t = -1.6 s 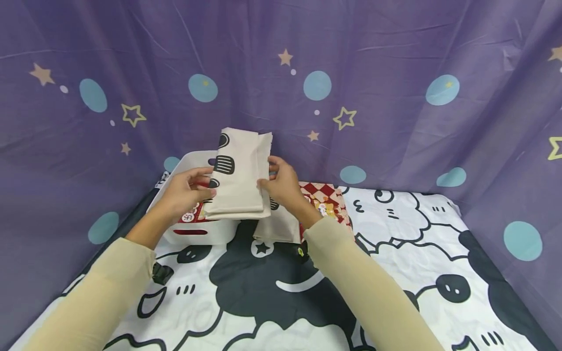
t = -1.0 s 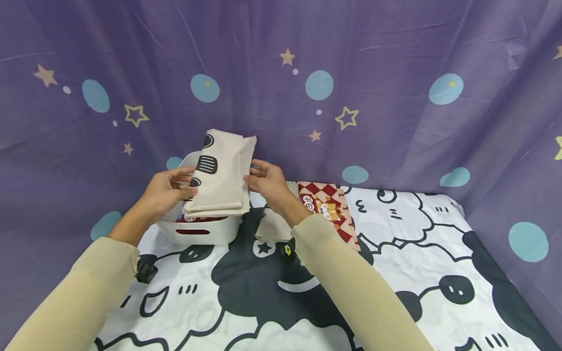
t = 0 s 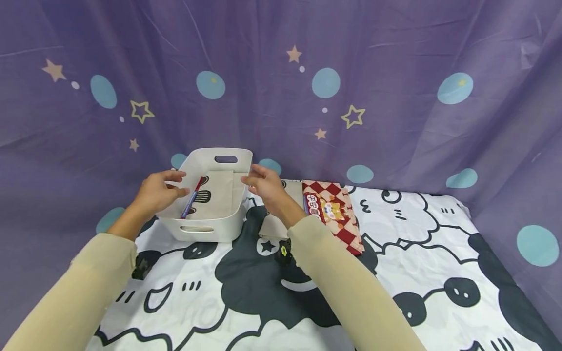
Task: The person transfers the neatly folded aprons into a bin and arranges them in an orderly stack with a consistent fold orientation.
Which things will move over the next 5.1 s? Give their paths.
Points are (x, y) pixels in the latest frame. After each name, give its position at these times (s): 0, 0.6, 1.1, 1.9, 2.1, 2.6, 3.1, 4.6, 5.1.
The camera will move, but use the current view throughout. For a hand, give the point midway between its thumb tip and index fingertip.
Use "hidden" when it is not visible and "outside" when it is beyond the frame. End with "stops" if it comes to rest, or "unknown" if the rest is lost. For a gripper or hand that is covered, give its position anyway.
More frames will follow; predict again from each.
left hand: (182, 182) (193, 183) (206, 183) (229, 180) (232, 179) (248, 183) (268, 193) (299, 209) (303, 215)
right hand: (240, 171) (243, 173) (258, 175) (294, 183) (308, 184) (333, 188) (345, 190) (348, 206) (345, 209)

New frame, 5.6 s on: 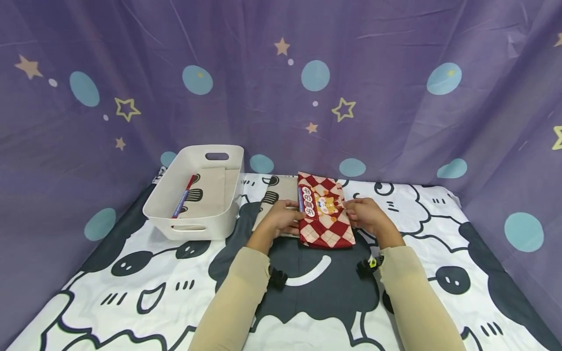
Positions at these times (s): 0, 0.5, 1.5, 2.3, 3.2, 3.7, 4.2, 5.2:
folded red checkered apron with cartoon print: (324, 211) (324, 210) (323, 204) (318, 193) (292, 178) (272, 173) (248, 172) (207, 172)
left hand: (297, 210) (298, 211) (295, 207) (288, 196) (261, 181) (240, 177) (217, 177) (178, 175)
right hand: (336, 205) (335, 207) (337, 200) (332, 186) (309, 171) (288, 165) (267, 164) (229, 161)

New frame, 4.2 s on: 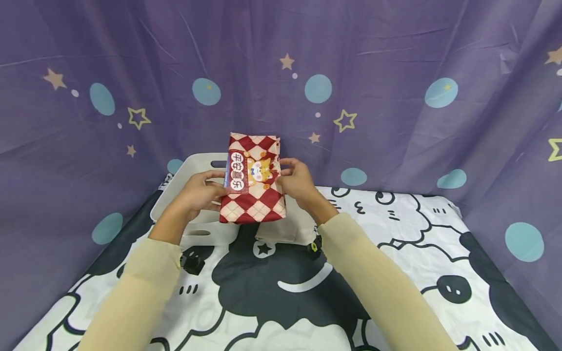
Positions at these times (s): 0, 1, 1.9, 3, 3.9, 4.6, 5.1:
folded red checkered apron with cartoon print: (253, 178) (213, 178) (216, 199) stops
left hand: (223, 183) (185, 181) (175, 182) (189, 186) (208, 184) (222, 178) (236, 178)
right hand: (271, 171) (234, 168) (231, 168) (248, 171) (277, 181) (297, 189) (313, 191)

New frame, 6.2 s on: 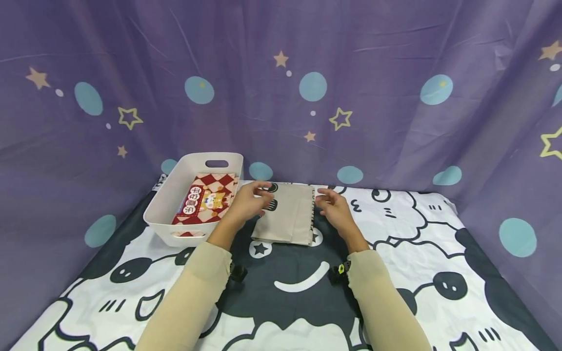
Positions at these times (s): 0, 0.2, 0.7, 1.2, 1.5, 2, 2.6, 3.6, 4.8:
folded beige apron with black utensil print and striped edge: (286, 214) (286, 214) (286, 214) (286, 214) (286, 209) (285, 209) (284, 210) (285, 210) (290, 195)
left hand: (267, 192) (268, 196) (265, 204) (263, 206) (261, 210) (257, 212) (264, 213) (267, 214) (267, 200)
right hand: (311, 196) (311, 197) (310, 201) (306, 205) (306, 207) (306, 208) (305, 210) (304, 211) (307, 197)

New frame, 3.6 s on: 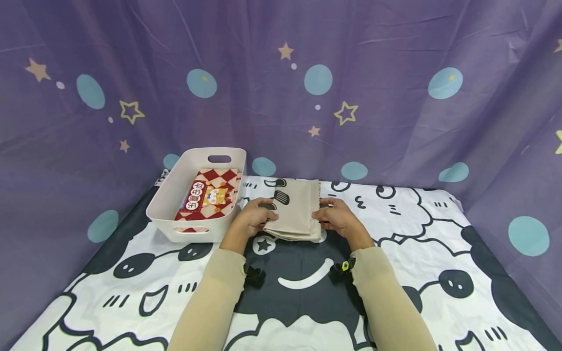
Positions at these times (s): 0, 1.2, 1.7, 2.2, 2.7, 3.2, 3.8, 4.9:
folded beige apron with black utensil print and striped edge: (294, 209) (297, 195) (295, 184) (289, 176) (279, 172) (266, 172) (250, 174) (221, 177)
left hand: (270, 210) (271, 197) (268, 186) (261, 179) (251, 175) (238, 176) (221, 179) (194, 182)
right hand: (308, 208) (311, 193) (311, 182) (305, 174) (297, 169) (285, 169) (269, 169) (239, 172)

